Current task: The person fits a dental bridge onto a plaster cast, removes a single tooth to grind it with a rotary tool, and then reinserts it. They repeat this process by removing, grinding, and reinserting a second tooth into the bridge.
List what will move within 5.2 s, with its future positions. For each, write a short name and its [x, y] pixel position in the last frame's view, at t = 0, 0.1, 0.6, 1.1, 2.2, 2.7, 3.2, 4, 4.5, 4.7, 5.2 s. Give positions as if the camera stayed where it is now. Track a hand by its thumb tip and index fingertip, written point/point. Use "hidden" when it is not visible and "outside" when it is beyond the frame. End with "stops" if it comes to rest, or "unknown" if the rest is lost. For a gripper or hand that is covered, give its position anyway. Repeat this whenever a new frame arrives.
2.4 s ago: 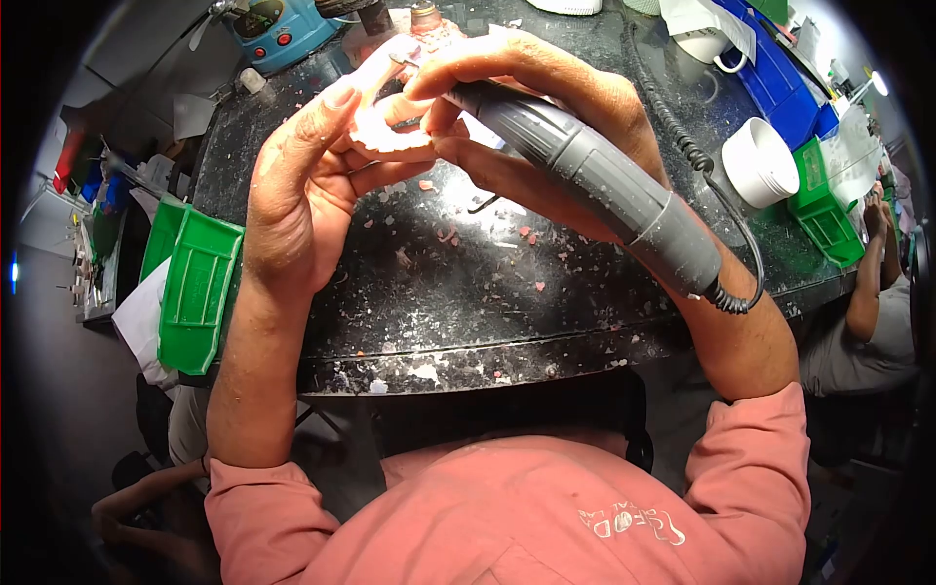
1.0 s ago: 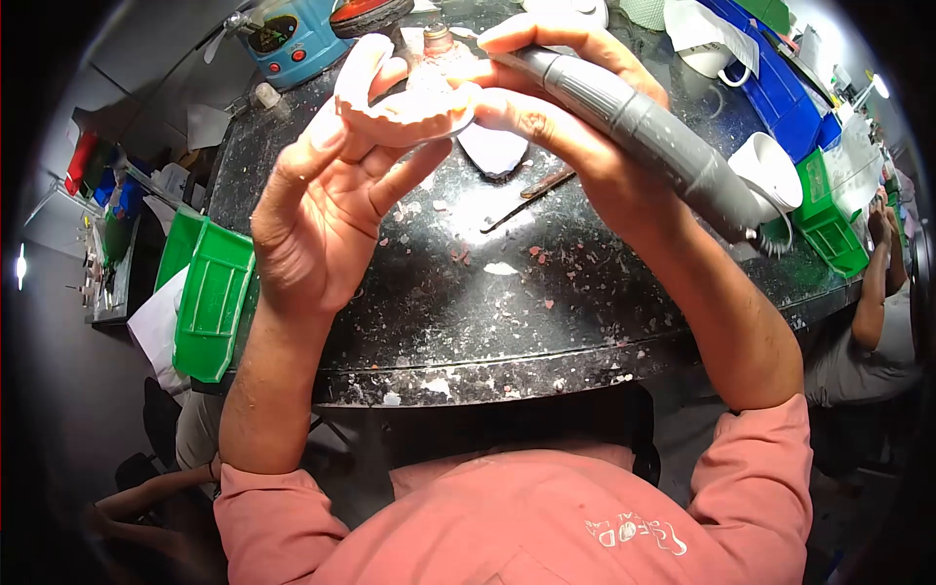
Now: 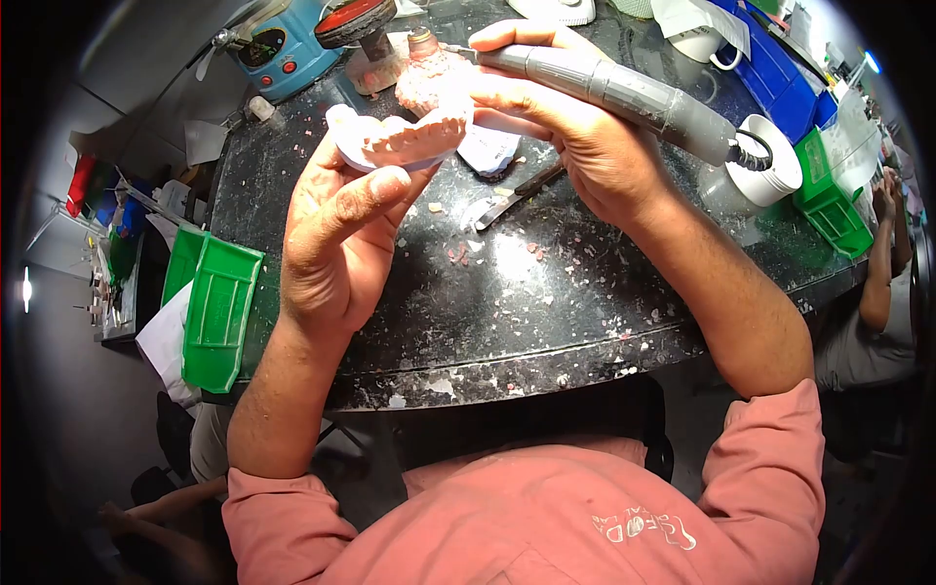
pink denture on horseshoe plaster cast: [405, 140] [404, 141] [396, 141] [398, 162] [404, 158] [372, 160] [360, 169] [410, 209] [396, 233] stops
gray rotary handpiece: [614, 91] [613, 92] [654, 21] [623, 64] hidden [629, 68] stops
small artificial tooth: hidden hidden hidden hidden hidden hidden [434, 176] [455, 128] [430, 145] [434, 144] [399, 166]
left hand: [385, 176]/[392, 111] [382, 177]/[393, 111] [374, 178]/[378, 109] [388, 213]/[361, 136] [365, 203]/[378, 102] [313, 176]/[385, 92] [275, 183]/[369, 80] [399, 166]/[452, 196] [422, 156]/[435, 119] [415, 166]/[433, 127] [370, 191]/[374, 147]
right hand: [493, 87]/[482, 44] [497, 80]/[492, 46] [605, 8]/[582, 21] [616, 82]/[645, 99] [560, 66]/outside [464, 185]/[453, 146] [461, 191]/[446, 155] [470, 134]/[454, 100] [453, 156]/[450, 140] [460, 157]/[456, 139] [615, 70]/[658, 80]

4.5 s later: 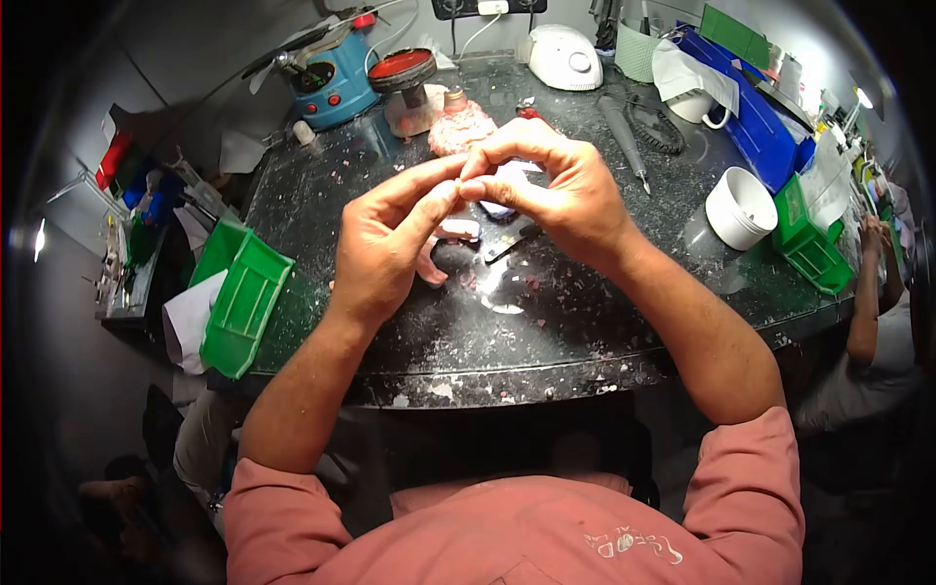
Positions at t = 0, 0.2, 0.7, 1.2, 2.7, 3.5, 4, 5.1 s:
gray rotary handpiece: [623, 136] [623, 136] [623, 136] [638, 87] [562, 255] [625, 146] [625, 121] hidden
small artificial tooth: [459, 183] [462, 182] [439, 192] [426, 184] [430, 189] [424, 182] [400, 146] [393, 158]
wooden-handled wax knife: [512, 244] [512, 244] [512, 244] [512, 244] [512, 244] [512, 244] [512, 244] [589, 129]
left hand: [452, 190]/[464, 164] [448, 196]/[462, 169] [416, 206]/[422, 176] [406, 199]/[407, 182] [416, 219]/[403, 191] [414, 205]/[402, 178] [384, 156]/[398, 138] [379, 152]/[391, 156]
right hand: [476, 192]/[474, 181] [481, 193]/[479, 180] [612, 133]/[651, 141] [612, 70]/[594, 74] [489, 255]/[510, 175] [560, 104]/[559, 82] [620, 147]/[645, 153] [603, 103]/[588, 110]

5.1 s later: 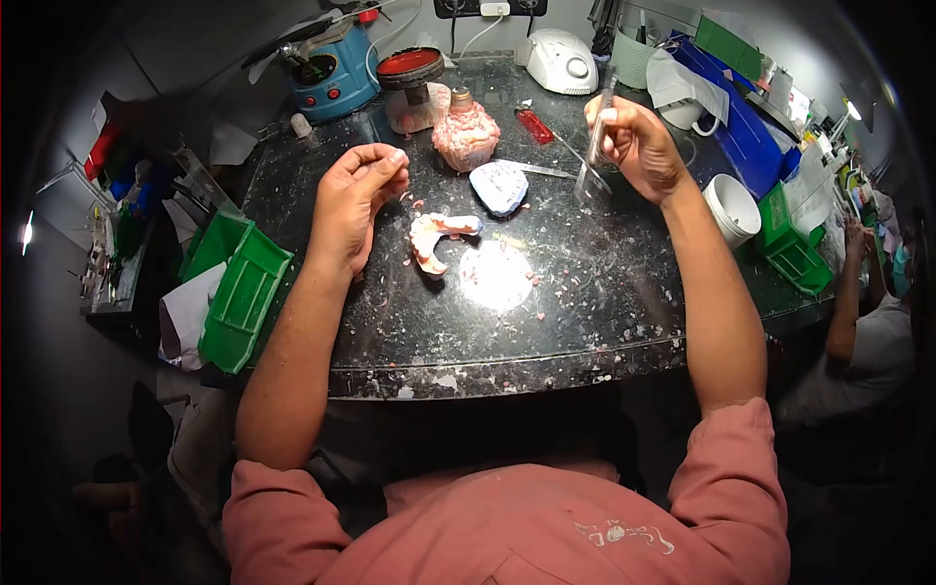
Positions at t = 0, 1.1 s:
wooden-handled wax knife: [597, 139] [592, 190]
left hand: [387, 148]/[398, 153] [386, 152]/[385, 191]
right hand: [605, 112]/[590, 118] [562, 173]/[599, 179]

